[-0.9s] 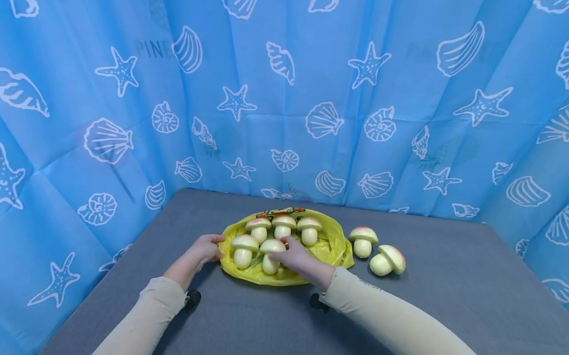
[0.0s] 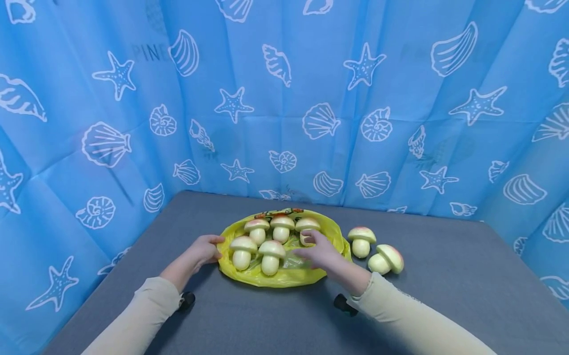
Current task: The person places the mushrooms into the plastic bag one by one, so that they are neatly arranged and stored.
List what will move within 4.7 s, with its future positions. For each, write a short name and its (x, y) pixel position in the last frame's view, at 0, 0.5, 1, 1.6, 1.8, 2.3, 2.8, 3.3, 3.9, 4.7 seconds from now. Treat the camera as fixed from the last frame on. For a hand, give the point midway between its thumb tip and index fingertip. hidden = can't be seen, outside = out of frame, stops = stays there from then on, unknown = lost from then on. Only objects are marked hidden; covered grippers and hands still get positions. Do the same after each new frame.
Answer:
pale toy mushroom: (385, 260) (385, 260) (385, 260) (385, 260) (385, 260) (385, 260) (385, 260) (385, 261) (385, 258) (385, 247)
right hand: (303, 243) (332, 236) (355, 234) (373, 233) (377, 233) (384, 236) (387, 242) (393, 248) (394, 248) (393, 238)

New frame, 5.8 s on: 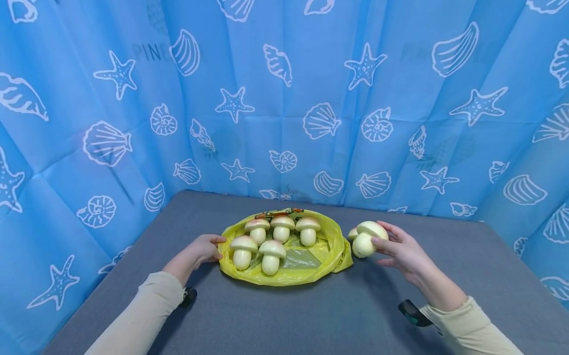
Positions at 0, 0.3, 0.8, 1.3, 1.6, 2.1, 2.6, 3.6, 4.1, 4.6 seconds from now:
pale toy mushroom: (368, 239) (363, 238) (351, 240) (338, 242) (331, 244) (315, 246) (306, 254) (300, 259) stops
right hand: (380, 230) (373, 230) (359, 233) (345, 233) (338, 235) (324, 237) (313, 245) (308, 251) (316, 250) (335, 244)

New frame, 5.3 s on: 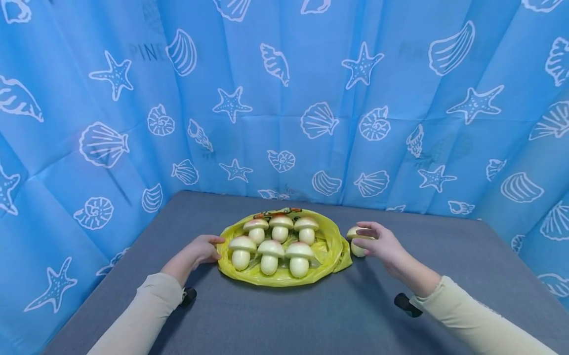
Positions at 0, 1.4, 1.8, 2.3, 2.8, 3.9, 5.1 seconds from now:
pale toy mushroom: (360, 241) (360, 240) (360, 240) (363, 241) (368, 241) (337, 235) (322, 249)
right hand: (361, 233) (366, 230) (365, 231) (368, 232) (373, 230) (343, 225) (327, 241)

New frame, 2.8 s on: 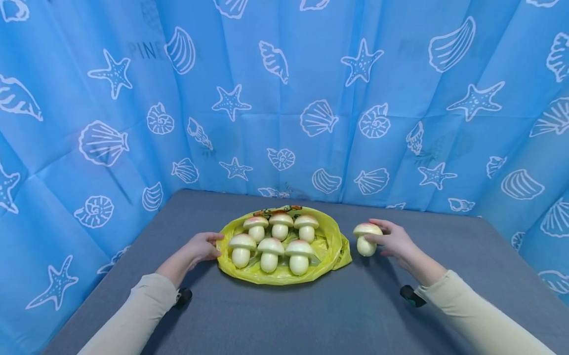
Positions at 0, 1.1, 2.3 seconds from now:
pale toy mushroom: (367, 239) (336, 232) (321, 247)
right hand: (373, 228) (342, 223) (327, 239)

